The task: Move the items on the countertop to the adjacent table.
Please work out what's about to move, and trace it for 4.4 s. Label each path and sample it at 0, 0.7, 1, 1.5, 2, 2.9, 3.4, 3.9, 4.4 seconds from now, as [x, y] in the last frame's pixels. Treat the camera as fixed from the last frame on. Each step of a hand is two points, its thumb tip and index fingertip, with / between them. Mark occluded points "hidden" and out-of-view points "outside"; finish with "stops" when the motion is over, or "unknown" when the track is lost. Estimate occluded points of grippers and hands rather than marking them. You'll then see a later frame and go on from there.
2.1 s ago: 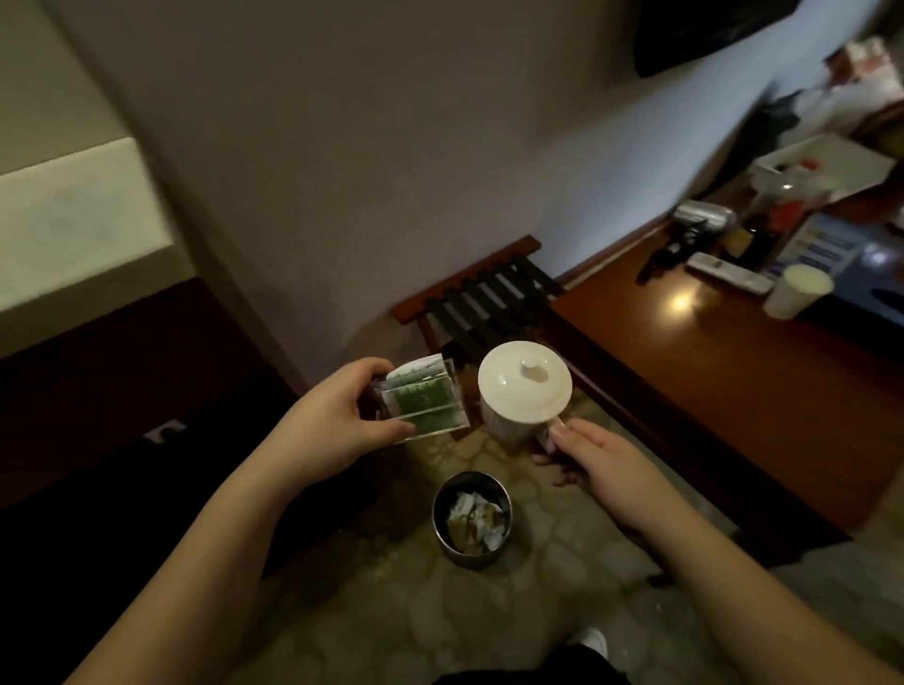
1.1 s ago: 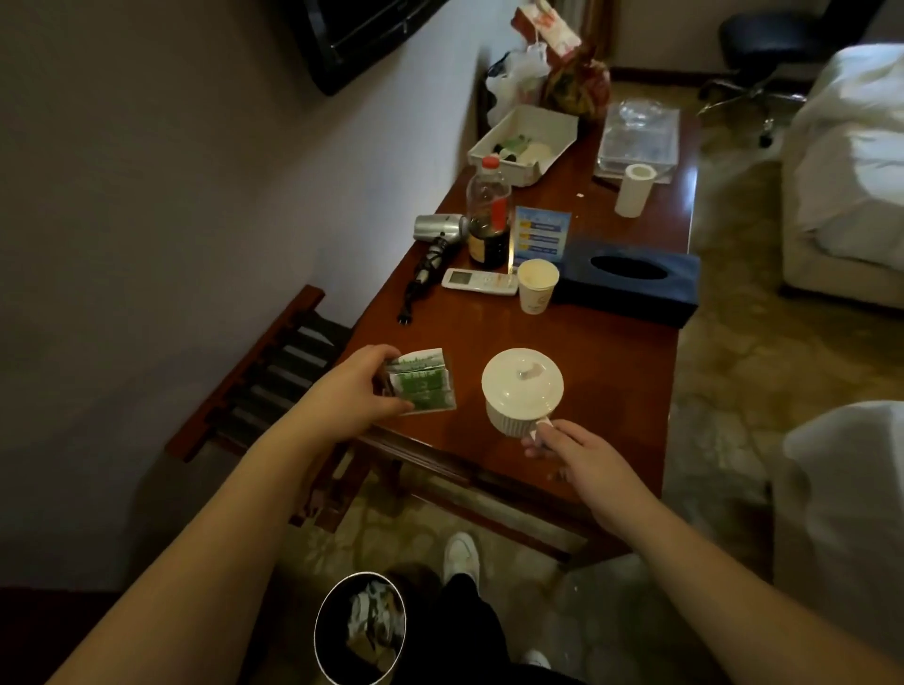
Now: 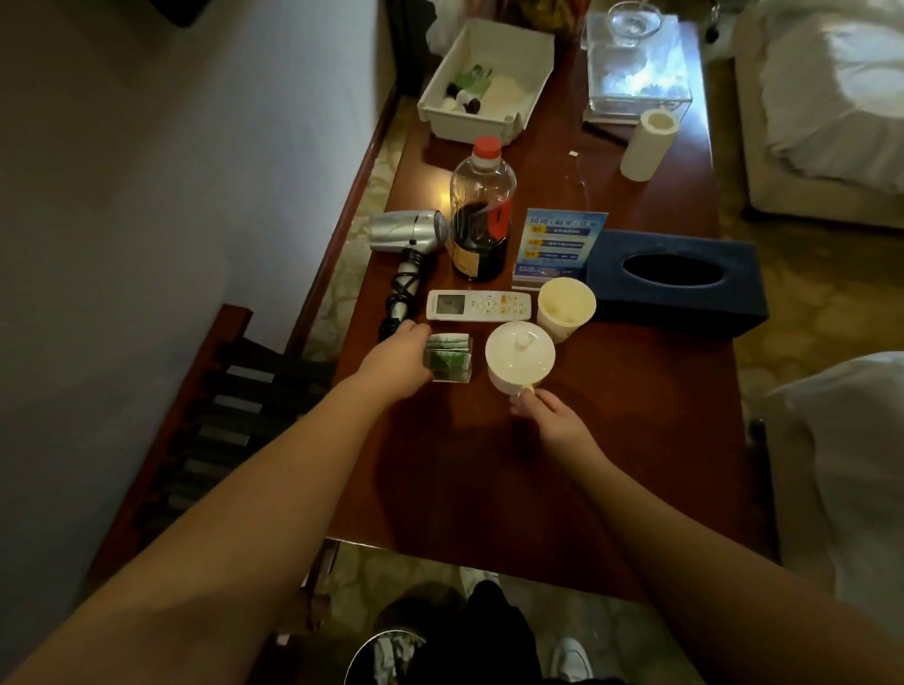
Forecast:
clear holder with green tea packets: [448, 357] [448, 351] [443, 354] [450, 377] stops
left hand: [432, 369]/[429, 335] [423, 365]/[427, 321] [425, 367]/[415, 325] [399, 548]/[367, 502] outside unknown
right hand: [523, 385]/[515, 390] [511, 382]/[513, 381] [531, 405]/[537, 398] [561, 486]/[562, 473] outside unknown

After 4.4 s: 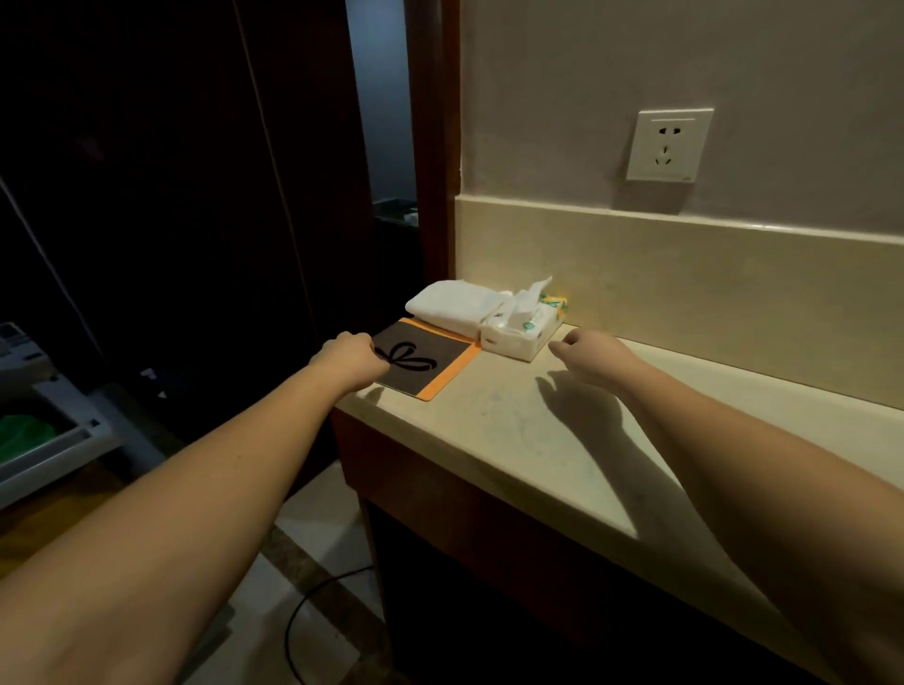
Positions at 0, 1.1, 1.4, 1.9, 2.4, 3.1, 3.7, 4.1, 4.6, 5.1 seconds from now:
gray and orange booklet with bow design: [415, 357] [404, 357] [397, 362] [361, 401] [354, 590] outside hidden hidden hidden hidden
soft tissue pack: [523, 325] [522, 323] [525, 322] [559, 350] [644, 655] hidden hidden hidden hidden hidden
left hand: [387, 361]/[371, 360] [373, 369]/[344, 359] [358, 374]/[351, 373] [303, 427]/[295, 413] [254, 643]/[269, 608] outside unknown
right hand: [556, 339]/[563, 355] [529, 320]/[531, 320] [529, 318]/[530, 320] [571, 361]/[570, 367] outside unknown

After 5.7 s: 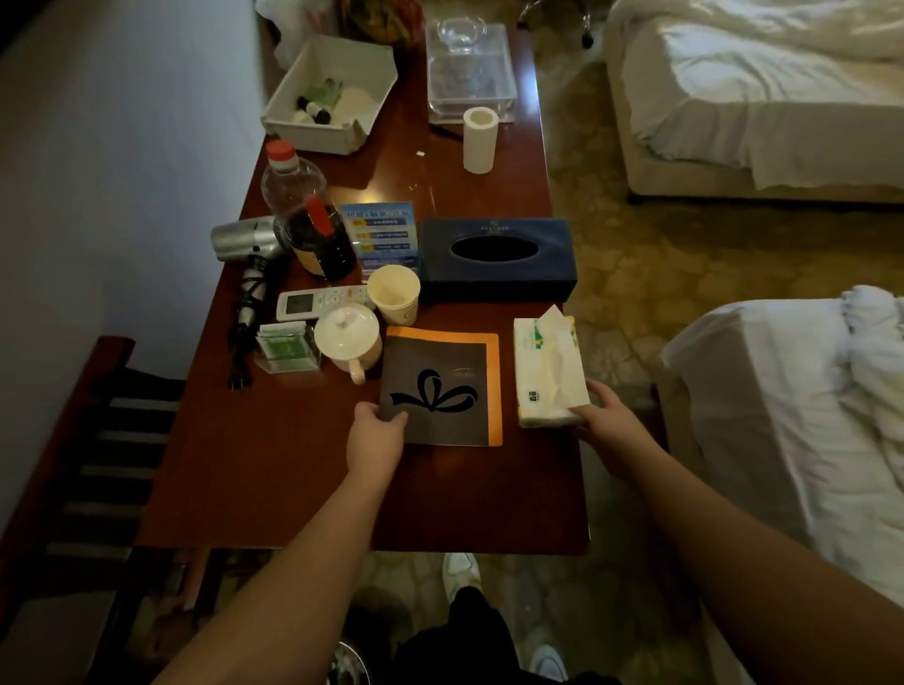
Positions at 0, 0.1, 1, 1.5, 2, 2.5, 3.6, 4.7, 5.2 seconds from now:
soft tissue pack: [549, 370] [548, 368] [544, 365] [556, 395] stops
left hand: [401, 410]/[382, 409] [405, 409]/[382, 411] [401, 411]/[375, 416] [385, 500]/[370, 493] outside unknown
right hand: [568, 405]/[578, 381] [566, 405]/[576, 380] [572, 406]/[585, 393] [618, 451]/[614, 437] outside/[428, 652] outside unknown

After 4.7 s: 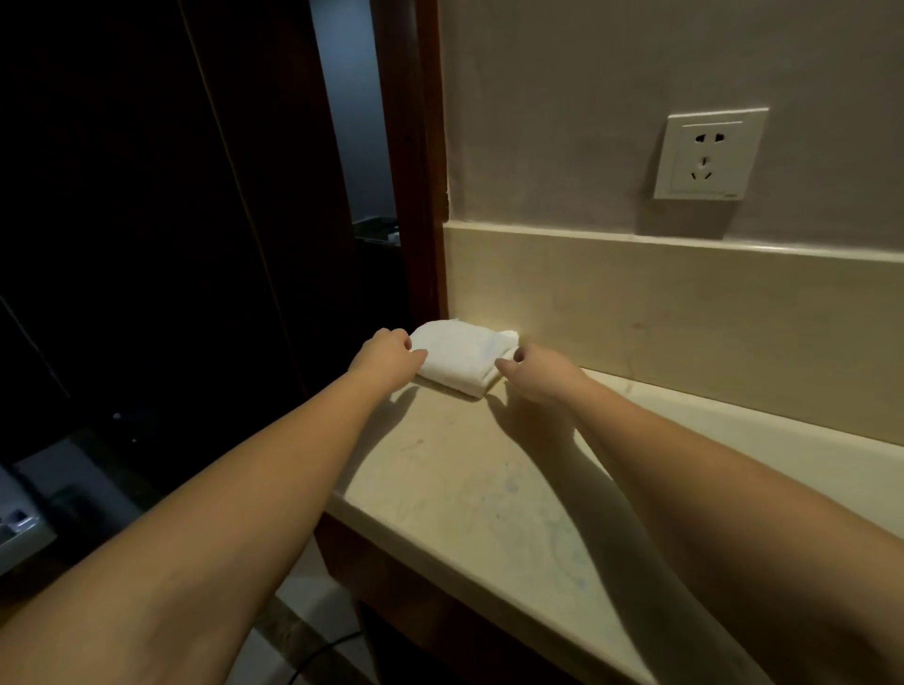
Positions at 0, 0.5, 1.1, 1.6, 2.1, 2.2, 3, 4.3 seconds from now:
folded white towel: [460, 354] [459, 355] [460, 391] [464, 566] outside hidden hidden hidden
left hand: [422, 346]/[408, 344] [435, 352]/[415, 350] [434, 405]/[408, 403] [372, 560]/[392, 555] outside unknown
right hand: [500, 358]/[514, 369] [484, 354]/[504, 346] [478, 363]/[481, 381] [498, 541]/[500, 530] unknown

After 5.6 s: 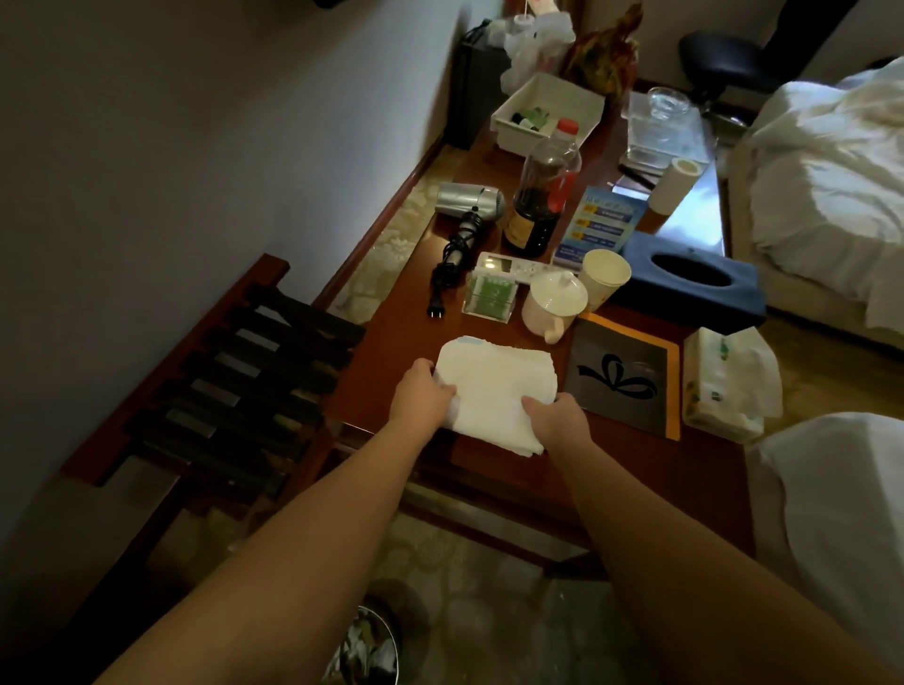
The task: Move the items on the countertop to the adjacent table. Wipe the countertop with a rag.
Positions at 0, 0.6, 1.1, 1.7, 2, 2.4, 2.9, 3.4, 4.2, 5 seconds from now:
brown rag: hidden hidden hidden [265, 532] [265, 532] [260, 538] [118, 647] hidden hidden hidden
left hand: [448, 383]/[429, 362] [426, 377]/[408, 361] [232, 485]/[235, 479] [252, 591]/[254, 591] [269, 544]/[267, 547] [266, 550]/[271, 548] [132, 633]/[167, 617] unknown
right hand: [526, 396]/[548, 399] [536, 383]/[568, 380] [333, 455]/[324, 443] [307, 540]/[307, 538] [281, 519]/[292, 502] [280, 545]/[285, 542] [164, 623]/[144, 618] unknown

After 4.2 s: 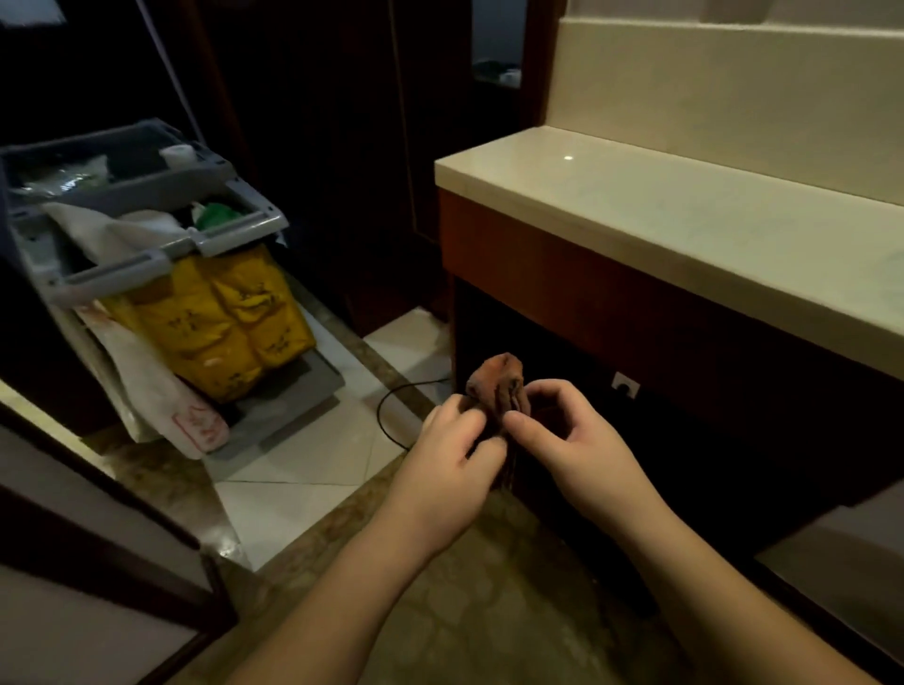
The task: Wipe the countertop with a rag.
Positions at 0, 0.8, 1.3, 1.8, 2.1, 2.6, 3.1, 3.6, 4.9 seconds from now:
brown rag: [497, 393] [477, 234] [493, 184] [497, 146] [478, 116] [519, 130] [496, 152] [517, 137] [550, 127]
left hand: [504, 429]/[506, 443] [460, 203]/[476, 205] [491, 169]/[488, 160] [485, 143]/[487, 158] [475, 114]/[482, 123] [452, 137]/[455, 139] [461, 158]/[467, 161] stops
right hand: [501, 412]/[512, 392] [493, 195]/[468, 194] [506, 152]/[491, 159] [500, 145]/[501, 119] [475, 118]/[478, 105] [513, 123]/[518, 126] [498, 146]/[494, 143] [519, 133]/[515, 132] [552, 121]/[551, 124]

